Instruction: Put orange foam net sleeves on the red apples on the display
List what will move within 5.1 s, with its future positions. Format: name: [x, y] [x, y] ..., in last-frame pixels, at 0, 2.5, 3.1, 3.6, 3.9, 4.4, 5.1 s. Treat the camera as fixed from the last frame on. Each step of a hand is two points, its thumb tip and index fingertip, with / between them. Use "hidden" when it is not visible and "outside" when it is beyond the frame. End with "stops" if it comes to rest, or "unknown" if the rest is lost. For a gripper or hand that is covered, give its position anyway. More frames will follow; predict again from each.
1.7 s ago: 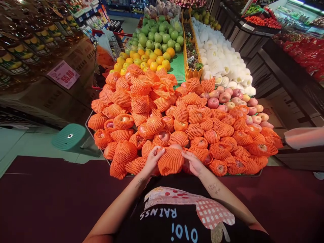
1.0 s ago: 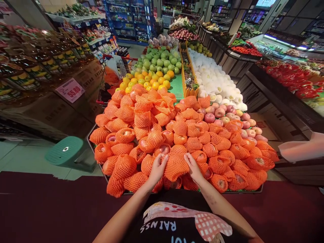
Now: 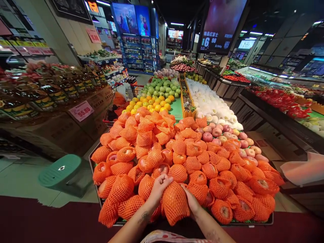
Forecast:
red apple: [175, 198] [180, 114] hidden hidden hidden hidden hidden
orange foam net sleeve: [175, 202] [180, 114] hidden hidden hidden hidden hidden
red apple: [207, 137] [207, 137] [207, 137] [207, 136] [210, 131] [185, 180] [172, 189]
orange foam net sleeve: hidden [164, 133] [165, 128] [164, 146] [153, 160] [156, 185] [188, 228]
left hand: [172, 177]/[166, 184] [164, 126]/[161, 128] [166, 126]/[164, 123] [163, 153]/[164, 156] [151, 164]/[152, 169] [151, 189]/[155, 170] [191, 236]/[204, 229]
right hand: [180, 185]/[174, 187] [177, 116]/[183, 110] [179, 119]/[177, 113] [203, 141]/[208, 135] [206, 136]/[213, 130] [184, 192]/[183, 170] [169, 202]/[172, 178]

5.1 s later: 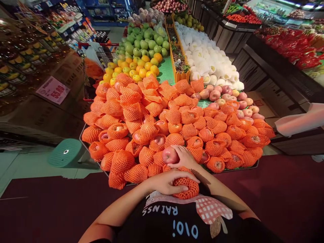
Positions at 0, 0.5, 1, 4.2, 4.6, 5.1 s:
red apple: [170, 155] [171, 157] [171, 153] [176, 164] [179, 165] [212, 94]
orange foam net sleeve: [185, 185] [180, 191] [171, 164] [176, 166] [180, 166] [212, 93]
left hand: [189, 190]/[200, 184] [181, 192]/[185, 188] [165, 154]/[163, 149] [173, 165]/[176, 155] [175, 166]/[178, 152] [165, 162]/[173, 156]
right hand: [169, 166]/[169, 146] [181, 180]/[175, 174] [175, 157]/[176, 159] [184, 176]/[181, 153] [182, 181]/[179, 153] [207, 100]/[217, 86]

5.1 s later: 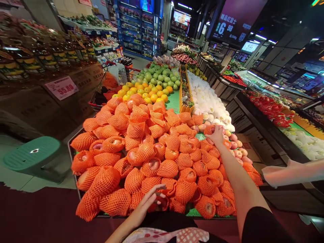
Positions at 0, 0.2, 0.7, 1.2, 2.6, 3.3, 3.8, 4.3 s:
red apple: [195, 128] [195, 128] [195, 128] [193, 127] [186, 173] stops
orange foam net sleeve: hidden hidden hidden hidden [173, 119] [185, 220] [186, 229] [185, 188]
left hand: [156, 192]/[165, 186] [155, 190]/[163, 184] [158, 183]/[165, 181] [158, 183]/[164, 179] [180, 127]/[175, 122] [176, 213]/[176, 213] [182, 212]/[181, 213] [182, 178]/[183, 176]
right hand: [205, 134]/[214, 125] [201, 135]/[207, 126] [195, 138]/[200, 129] [196, 130]/[192, 125] [181, 179]/[188, 167] [195, 189]/[186, 183] [185, 219]/[188, 214] [197, 183]/[193, 183]

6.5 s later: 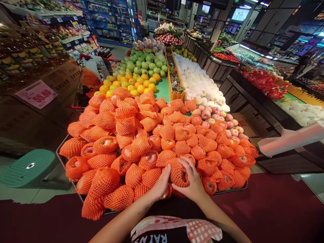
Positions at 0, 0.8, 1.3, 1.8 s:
red apple: [180, 173] [189, 110] hidden hidden
orange foam net sleeve: [179, 173] [189, 109] hidden hidden
orange foam net sleeve: hidden [161, 104] [147, 101] [162, 168]
left hand: [170, 163]/[176, 165] [136, 152]/[147, 154] [129, 157]/[140, 159] [161, 191]/[161, 168]
right hand: [172, 189]/[177, 162] [183, 111]/[189, 107] [150, 100]/[154, 98] [172, 160]/[181, 166]

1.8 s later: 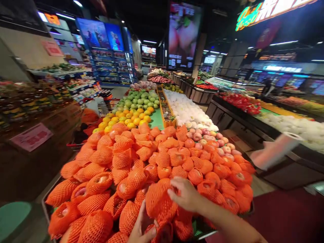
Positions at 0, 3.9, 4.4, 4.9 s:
orange foam net sleeve: [159, 200] [254, 186] [246, 194] [237, 194]
red apple: hidden [250, 185] [247, 191] [242, 194]
left hand: [160, 227]/[159, 200] [254, 189]/[238, 177] [257, 192]/[240, 181] [232, 189]/[233, 186]
right hand: [168, 188]/[176, 193] [258, 192]/[247, 177] [248, 200]/[238, 192] [259, 203]/[249, 198]

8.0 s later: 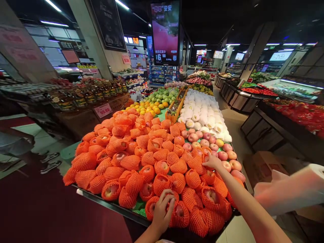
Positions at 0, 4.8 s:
left hand: [173, 197]/[176, 202] [175, 144]/[173, 141]
right hand: [203, 164]/[208, 153] outside

